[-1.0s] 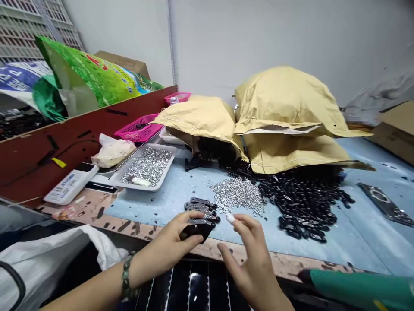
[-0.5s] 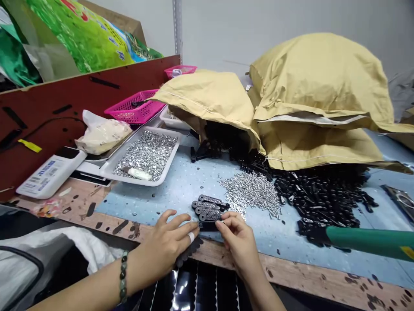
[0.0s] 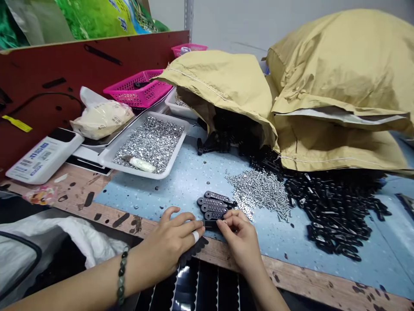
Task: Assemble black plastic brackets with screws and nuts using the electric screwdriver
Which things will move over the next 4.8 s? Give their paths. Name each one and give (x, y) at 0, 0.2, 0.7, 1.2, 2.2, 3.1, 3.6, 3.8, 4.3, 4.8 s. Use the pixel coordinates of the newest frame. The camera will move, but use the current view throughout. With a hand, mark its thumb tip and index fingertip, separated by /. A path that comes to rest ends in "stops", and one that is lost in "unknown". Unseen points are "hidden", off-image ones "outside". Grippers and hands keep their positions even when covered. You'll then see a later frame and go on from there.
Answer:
bunch of black plastic brackets: (193, 248) (197, 244) (190, 234) (199, 237) (190, 230) (189, 224) (189, 221) (189, 221) (191, 219) (194, 219)
left hand: (183, 240)/(209, 232) (186, 240)/(210, 230) (199, 224)/(213, 220) (192, 227)/(214, 220) (187, 222)/(209, 210) (196, 209)/(210, 207) (185, 216)/(206, 203) (184, 216)/(207, 202) (188, 215)/(208, 202) (186, 219)/(208, 202)
right hand: (220, 219)/(222, 232) (219, 220)/(223, 231) (224, 224)/(222, 231) (227, 210)/(230, 223) (223, 203)/(226, 214) (211, 211)/(206, 214) (219, 197)/(224, 208) (218, 198)/(223, 207) stops

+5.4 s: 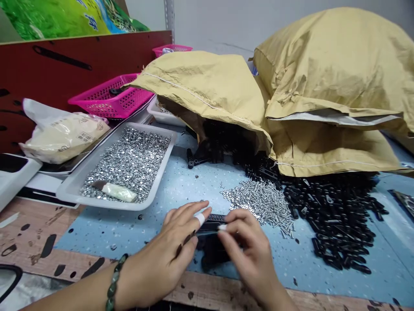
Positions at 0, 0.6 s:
bunch of black plastic brackets: (183, 247) (188, 254)
left hand: (191, 236)/(212, 213) (186, 247)/(211, 224)
right hand: (223, 230)/(223, 238) (222, 212)/(225, 224)

